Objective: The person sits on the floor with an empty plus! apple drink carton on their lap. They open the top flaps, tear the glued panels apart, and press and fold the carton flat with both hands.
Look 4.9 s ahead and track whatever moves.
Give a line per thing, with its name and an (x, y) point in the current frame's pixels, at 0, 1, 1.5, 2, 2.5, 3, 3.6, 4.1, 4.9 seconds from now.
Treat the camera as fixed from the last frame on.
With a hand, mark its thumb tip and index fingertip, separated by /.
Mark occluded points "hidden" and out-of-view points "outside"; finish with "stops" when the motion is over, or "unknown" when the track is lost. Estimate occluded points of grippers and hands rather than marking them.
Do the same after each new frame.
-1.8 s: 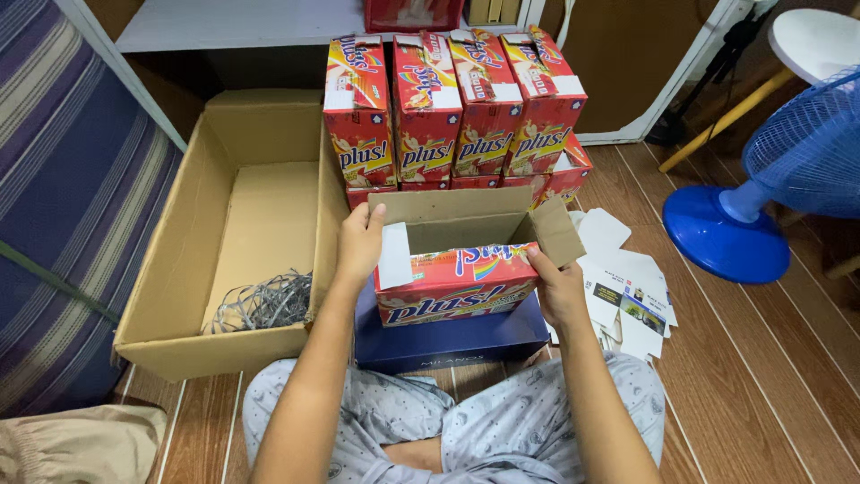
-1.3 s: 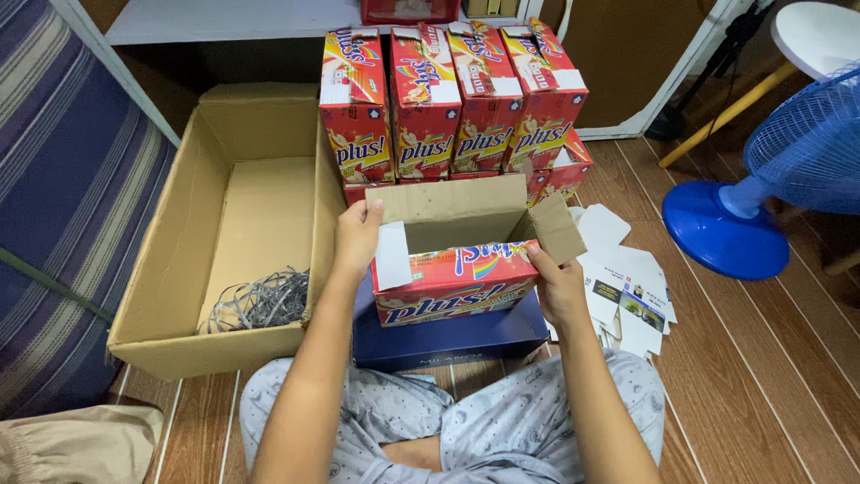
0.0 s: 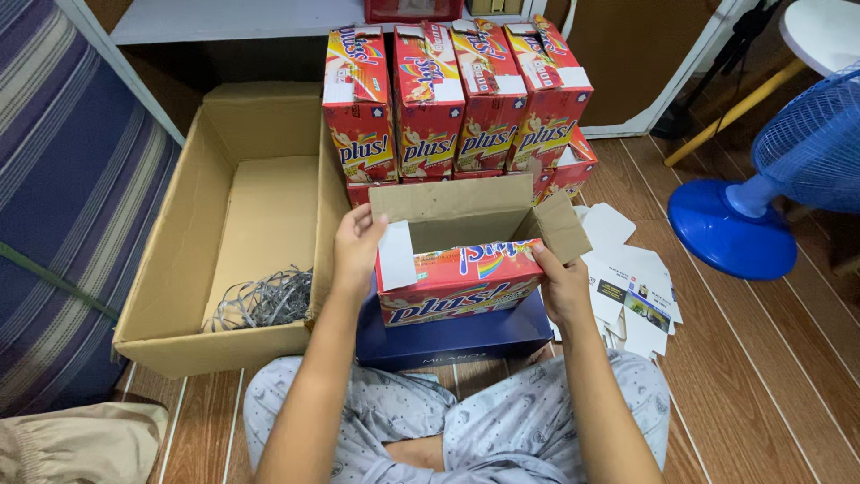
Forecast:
left hand: (384, 218)/(371, 205) (420, 276)/(372, 235) (397, 264)/(369, 232) (379, 261)/(389, 259) (364, 265)/(391, 269) (359, 270)/(391, 272) (357, 272)/(380, 264) (361, 265)/(376, 259) (344, 251)/(323, 230)
right hand: (540, 247)/(540, 231) (541, 247)/(540, 231) (540, 245)/(538, 230) (541, 245)/(539, 231) (541, 246)/(541, 230) (541, 247)/(541, 231) (543, 247)/(540, 234) (546, 240)/(543, 230) (590, 230)/(609, 212)

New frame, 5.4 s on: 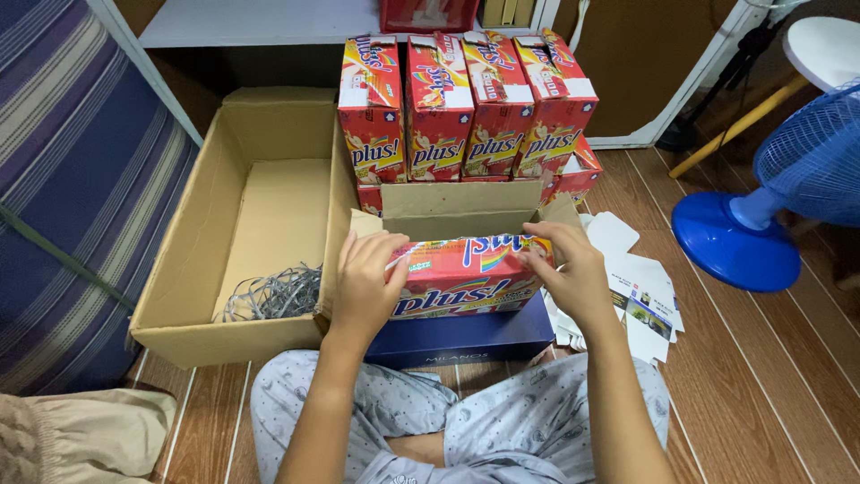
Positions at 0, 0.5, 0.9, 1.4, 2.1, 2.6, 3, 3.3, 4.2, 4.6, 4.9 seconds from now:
left hand: (404, 258)/(402, 239) (405, 271)/(395, 246) (406, 278)/(389, 241) (405, 281)/(376, 236) (405, 280)/(377, 241) (406, 281)/(378, 241) (406, 282)/(381, 244) (404, 284)/(383, 252) (398, 283)/(389, 277) (408, 294)/(389, 286) (407, 289)/(386, 290)
right hand: (524, 256)/(531, 226) (521, 269)/(533, 233) (525, 273)/(540, 230) (532, 278)/(549, 228) (533, 278)/(548, 230) (530, 278)/(550, 235) (531, 275)/(555, 238) (533, 274)/(563, 245) (541, 278)/(549, 272) (534, 284)/(551, 278) (536, 286)/(553, 282)

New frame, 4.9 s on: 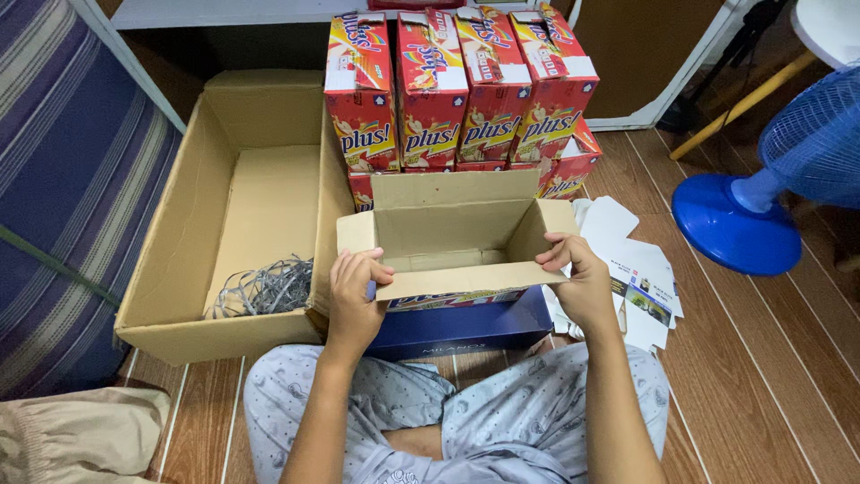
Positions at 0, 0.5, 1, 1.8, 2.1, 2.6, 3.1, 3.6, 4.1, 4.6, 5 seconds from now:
left hand: (403, 279)/(382, 281) (398, 274)/(385, 268) (388, 273)/(327, 234) (401, 277)/(382, 258) (401, 274)/(378, 249) (402, 273)/(382, 253) (403, 275)/(379, 251) (404, 285)/(382, 253) (397, 275)/(369, 248) (384, 266)/(367, 241) (382, 266)/(370, 245)
right hand: (533, 273)/(551, 268) (533, 266)/(546, 254) (533, 271)/(616, 221) (521, 273)/(541, 240) (522, 270)/(538, 252) (522, 270)/(537, 242) (521, 272)/(537, 244) (516, 284)/(528, 258) (525, 269)/(541, 241) (533, 260)/(546, 241) (533, 261)/(543, 243)

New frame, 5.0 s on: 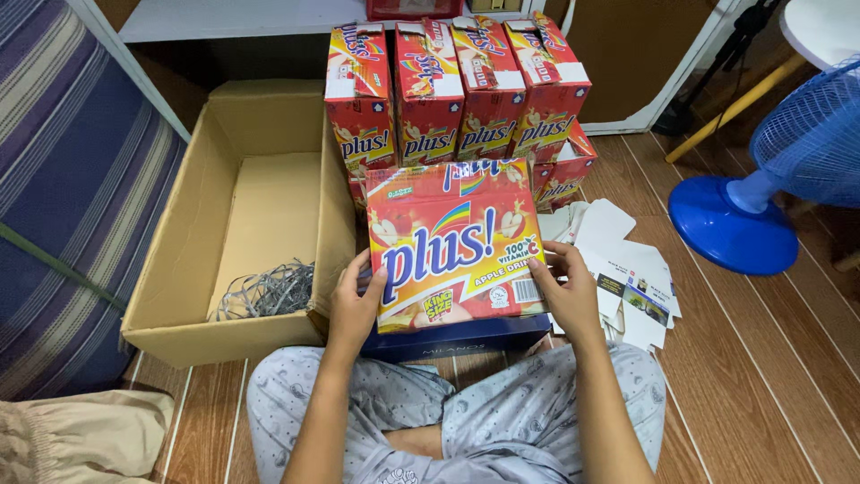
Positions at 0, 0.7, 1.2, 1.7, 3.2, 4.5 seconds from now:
red plus! apple drink carton: (456, 250) (455, 256) (454, 265) (457, 270) (455, 260) (466, 247)
left hand: (383, 270)/(371, 250) (385, 270)/(376, 255) (388, 275)/(380, 264) (381, 281)/(380, 269) (403, 310)/(372, 261) (381, 267)/(373, 236)
right hand: (531, 264)/(542, 246) (527, 266)/(537, 253) (526, 271)/(534, 260) (532, 275)/(532, 264) (543, 272)/(532, 250) (561, 254)/(555, 228)

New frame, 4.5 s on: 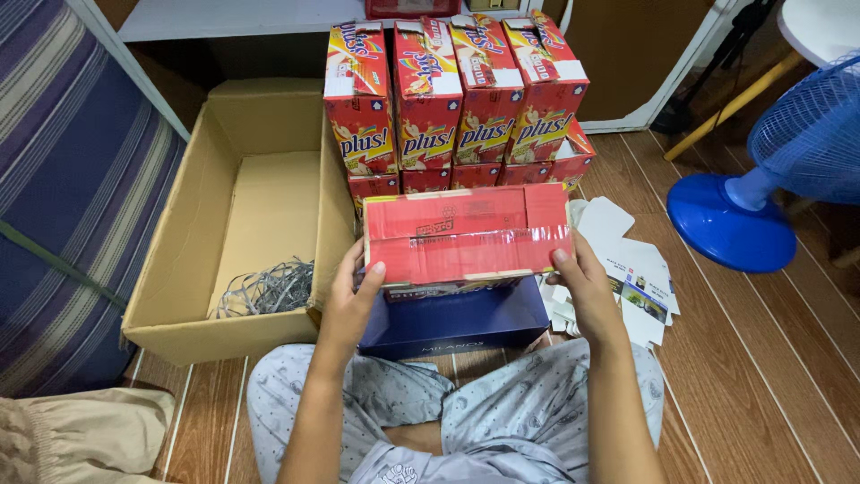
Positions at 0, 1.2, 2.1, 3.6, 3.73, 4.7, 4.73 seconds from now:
left hand: (380, 265)/(372, 235) (381, 254)/(376, 230) (379, 257)/(373, 234) (358, 250)/(374, 241) (357, 252)/(373, 243) (368, 257)/(379, 258) (368, 258)/(380, 260)
right hand: (560, 251)/(554, 226) (552, 241)/(544, 222) (553, 242)/(543, 225) (516, 280)/(537, 239) (517, 276)/(535, 239) (532, 248)/(523, 250) (532, 250)/(523, 251)

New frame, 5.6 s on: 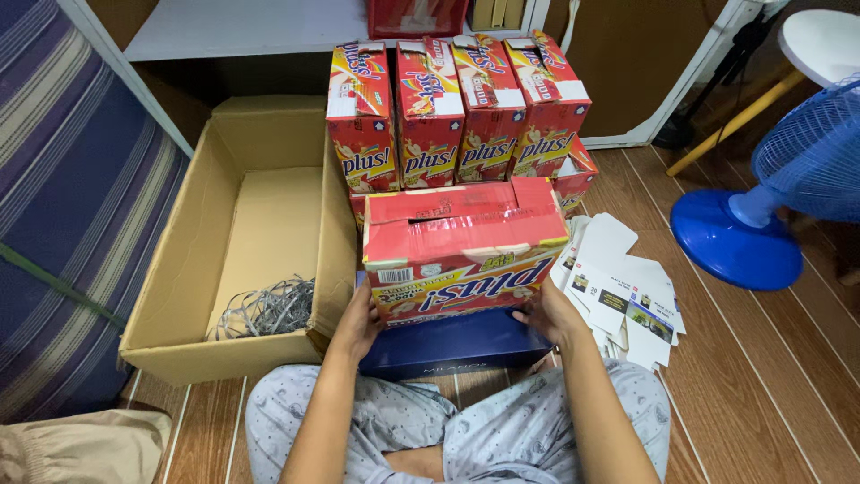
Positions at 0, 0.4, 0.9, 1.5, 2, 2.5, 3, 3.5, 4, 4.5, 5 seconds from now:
red plus! apple drink carton: (461, 255) (458, 262) (457, 261) (455, 262) (459, 274) stops
left hand: (365, 279)/(384, 280) (365, 282)/(373, 277) (365, 285)/(348, 286) (368, 287)/(354, 296) (369, 293)/(351, 291) (361, 284)/(346, 276) (367, 261)/(362, 243) (416, 273)/(365, 229) (423, 274)/(369, 227) (419, 275)/(368, 229) (419, 279)/(369, 235)
right hand: (539, 263)/(514, 273) (537, 271)/(532, 275) (539, 282)/(540, 270) (536, 286)/(542, 275) (532, 295)/(540, 281) (538, 291)/(546, 280) (574, 247)/(563, 237) (525, 252)/(543, 219) (514, 254)/(541, 218) (512, 261)/(538, 225) (513, 265)/(540, 229)

